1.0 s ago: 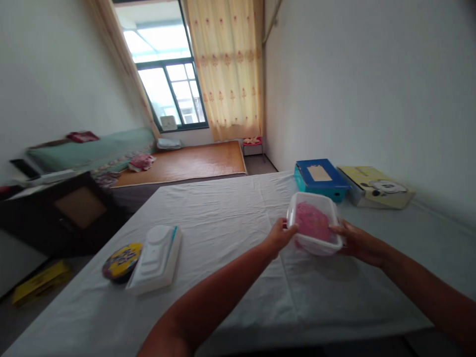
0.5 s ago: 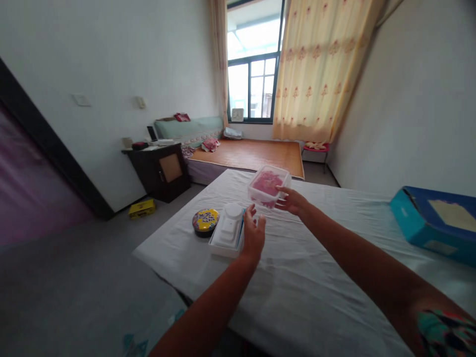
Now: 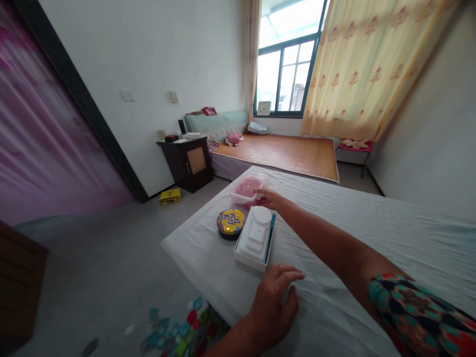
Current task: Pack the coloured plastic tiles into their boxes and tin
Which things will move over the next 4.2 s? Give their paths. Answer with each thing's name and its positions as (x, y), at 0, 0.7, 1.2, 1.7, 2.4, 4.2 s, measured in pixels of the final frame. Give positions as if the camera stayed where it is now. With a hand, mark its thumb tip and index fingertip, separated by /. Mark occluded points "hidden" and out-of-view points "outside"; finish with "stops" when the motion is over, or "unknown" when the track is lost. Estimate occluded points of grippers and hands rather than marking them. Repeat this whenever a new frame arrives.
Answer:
blue shoebox: outside outside outside outside (472, 251) (260, 175)
left hand: (293, 292)/(307, 279) (305, 296)/(315, 274) (423, 304)/(450, 300) outside (459, 248)/(441, 235) (306, 228)/(311, 213)
right hand: (253, 191)/(255, 193) (280, 199)/(280, 201) outside unknown

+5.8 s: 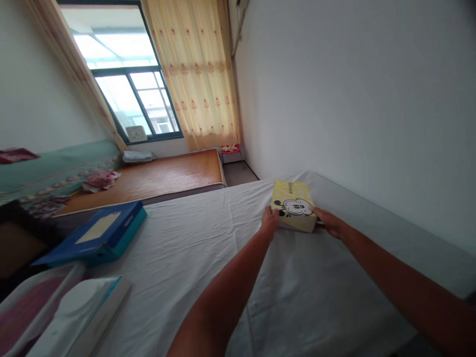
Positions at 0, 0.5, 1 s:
yellow cartoon box: (293, 204) (167, 224) (107, 257)
left hand: (279, 208)/(278, 205) (167, 244)/(160, 230) (155, 270)/(160, 252)
right hand: (308, 206)/(303, 209) (206, 216)/(212, 206) (156, 238)/(162, 233)

